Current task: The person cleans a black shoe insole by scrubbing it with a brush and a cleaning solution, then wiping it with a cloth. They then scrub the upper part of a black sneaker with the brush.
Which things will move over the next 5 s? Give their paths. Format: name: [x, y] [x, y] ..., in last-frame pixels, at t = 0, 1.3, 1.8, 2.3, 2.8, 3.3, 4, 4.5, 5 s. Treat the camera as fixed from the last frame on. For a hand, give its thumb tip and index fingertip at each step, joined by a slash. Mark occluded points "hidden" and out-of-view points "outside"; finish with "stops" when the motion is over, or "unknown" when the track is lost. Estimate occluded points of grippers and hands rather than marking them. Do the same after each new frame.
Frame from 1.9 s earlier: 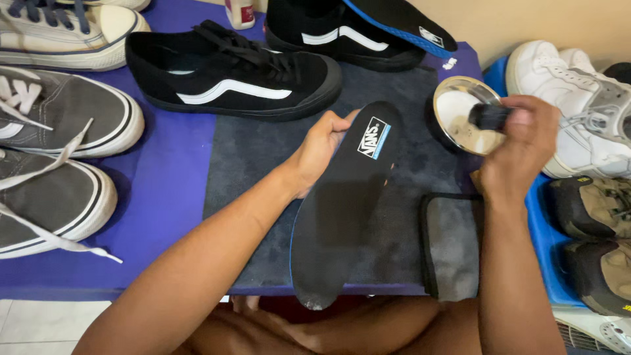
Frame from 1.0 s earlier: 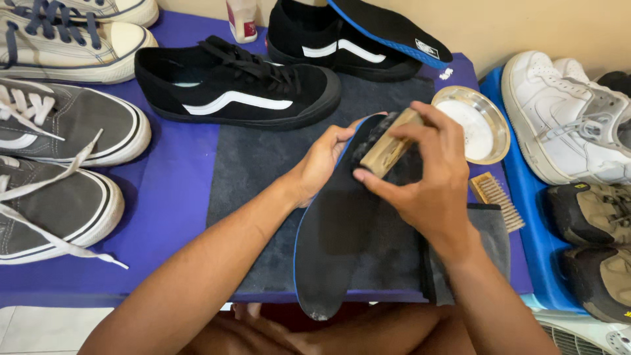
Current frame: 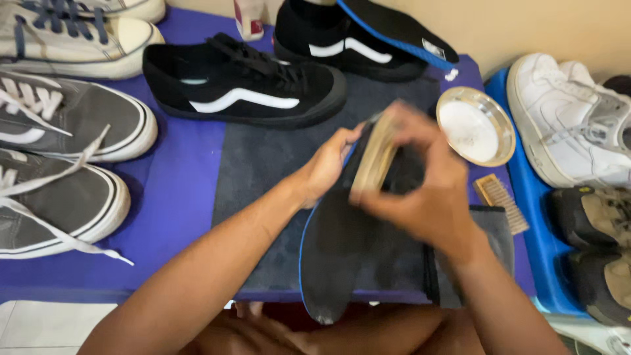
black insole with blue edge: [345, 217] [349, 219] [347, 219] [350, 223] [347, 223] [351, 223] [348, 221] [352, 193] [333, 199]
wooden brush with black bristles: [375, 158] [399, 162] [380, 212] [422, 154] [380, 204] [402, 151] [395, 157] [331, 242] [350, 199]
left hand: [355, 133]/[377, 124] [361, 135]/[394, 121] [361, 136]/[393, 124] [363, 141]/[396, 128] [366, 140]/[396, 127] [368, 143]/[401, 127] [365, 138]/[399, 123] [349, 130]/[375, 123] [351, 125]/[367, 147]
right hand: [354, 195]/[396, 138] [372, 203]/[401, 163] [368, 252]/[380, 196] [393, 181]/[424, 144] [364, 249]/[379, 196] [368, 182]/[418, 155] [363, 189]/[398, 169] [312, 274]/[335, 252] [329, 228]/[360, 217]

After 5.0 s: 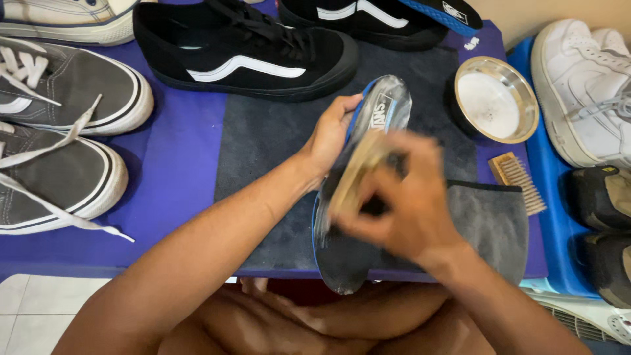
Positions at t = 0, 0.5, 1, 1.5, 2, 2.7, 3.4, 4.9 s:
black insole with blue edge: [340, 177] [363, 177] [371, 176] [379, 169] [382, 176] [383, 177] [381, 177] [382, 167]
wooden brush with black bristles: [359, 177] [466, 149] [508, 109] [507, 109] [527, 108] [523, 106] [552, 100] [437, 140]
left hand: [360, 97]/[377, 122] [366, 90]/[402, 112] [368, 107]/[392, 113] [373, 103]/[396, 113] [384, 114]/[412, 102] [392, 118]/[406, 142] [387, 116]/[414, 139] [383, 106]/[408, 132]
right hand: [336, 207]/[369, 196] [443, 187]/[488, 157] [479, 111]/[522, 108] [479, 106]/[512, 108] [579, 103]/[554, 108] [568, 99]/[550, 99] [595, 106]/[580, 89] [400, 165]/[460, 115]

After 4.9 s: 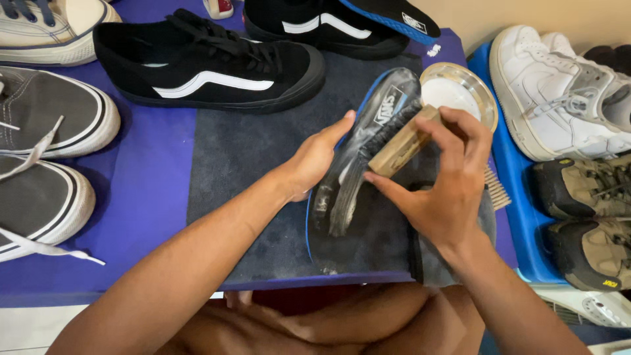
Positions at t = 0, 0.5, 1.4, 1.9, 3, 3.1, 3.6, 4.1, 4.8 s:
black insole with blue edge: [355, 173] [355, 162] [354, 169] [344, 163] [356, 174] [354, 174] [359, 171] stops
wooden brush with black bristles: [400, 144] [336, 225] [399, 124] [347, 190] [403, 137] [398, 149] [371, 214] [368, 234] [339, 224]
left hand: [351, 114]/[378, 137] [349, 111]/[378, 155] [352, 116]/[381, 154] [352, 118]/[377, 154] [360, 123]/[385, 167] [358, 120]/[376, 166] [354, 114]/[382, 136] [346, 114]/[362, 109] [345, 115]/[367, 100]
right hand: [369, 170]/[419, 120] [325, 272]/[338, 213] [364, 152]/[422, 109] [335, 235]/[358, 172] [379, 168]/[422, 126] [375, 185]/[413, 148] [361, 252]/[377, 211] [358, 270]/[373, 237] [327, 262]/[347, 228]

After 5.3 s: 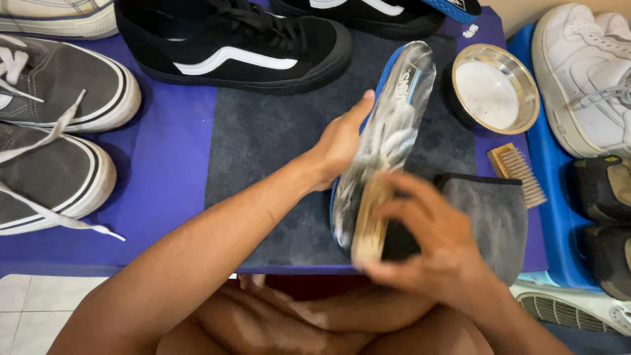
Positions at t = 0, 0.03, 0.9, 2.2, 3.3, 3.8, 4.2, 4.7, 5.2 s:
black insole with blue edge: [382, 150] [382, 152] [381, 146] [382, 161] [373, 171] [382, 171] [377, 172] [381, 175] [383, 167]
wooden brush with black bristles: [372, 221] [370, 235] [386, 205] [419, 158] [416, 139] [454, 98] [403, 178] [440, 148] [389, 215]
left hand: [370, 93]/[397, 130] [371, 93]/[398, 128] [370, 92]/[399, 123] [381, 102]/[407, 119] [393, 149]/[401, 109] [392, 129]/[408, 105] [387, 114]/[410, 106] [392, 120]/[413, 107] [386, 105]/[409, 97]
right hand: [358, 259]/[377, 218] [363, 274]/[378, 229] [366, 246]/[395, 203] [396, 193]/[429, 147] [382, 172]/[431, 154] [412, 128]/[459, 127] [381, 210]/[420, 196] [416, 177]/[454, 169] [369, 245]/[401, 236]

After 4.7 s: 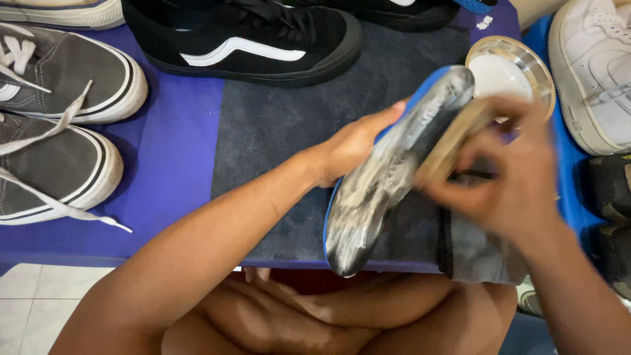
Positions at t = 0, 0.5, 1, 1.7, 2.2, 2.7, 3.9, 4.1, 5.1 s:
black insole with blue edge: [387, 170] [390, 162] [389, 160] [392, 149] [380, 152] [383, 157] [381, 174] [371, 178] [383, 179]
wooden brush with black bristles: [450, 143] [396, 211] [389, 219] [370, 204] [396, 158] [392, 180] [454, 107] [396, 173] [450, 113]
left hand: [400, 113]/[422, 100] [395, 97]/[418, 89] [395, 99]/[419, 90] [392, 103]/[412, 84] [390, 95]/[421, 133] [391, 103]/[414, 90] [384, 106]/[415, 93] [384, 108]/[421, 98] [401, 129]/[420, 104]
right hand: [424, 173]/[464, 164] [375, 241]/[408, 232] [368, 254]/[404, 241] [345, 238]/[374, 227] [361, 186]/[401, 178] [368, 210]/[408, 190] [410, 127]/[459, 132] [387, 194]/[410, 178] [420, 153]/[461, 130]

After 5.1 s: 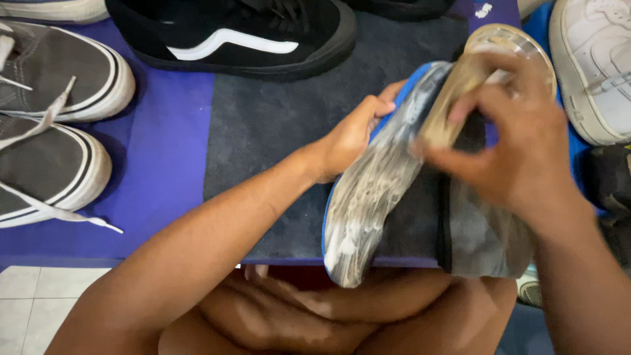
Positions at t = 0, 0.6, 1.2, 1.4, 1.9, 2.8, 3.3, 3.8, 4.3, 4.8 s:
wooden brush with black bristles: [449, 104] [463, 93] [427, 121] [437, 112] [454, 105] [421, 172] [415, 196] [396, 223] [386, 247] [365, 248]
left hand: [399, 122]/[418, 95] [388, 103]/[425, 90] [385, 106]/[422, 90] [390, 111]/[422, 87] [389, 104]/[425, 90] [387, 106]/[423, 85] [385, 99]/[419, 82] [381, 97]/[414, 78] [380, 99]/[410, 80] [381, 102]/[408, 77]
right hand: [419, 146]/[460, 121] [414, 122]/[463, 113] [402, 168]/[439, 153] [401, 156]/[441, 134] [411, 142]/[460, 130] [399, 212]/[431, 192] [380, 225]/[419, 215] [373, 262]/[408, 236] [371, 292]/[398, 256] [350, 294]/[379, 266]

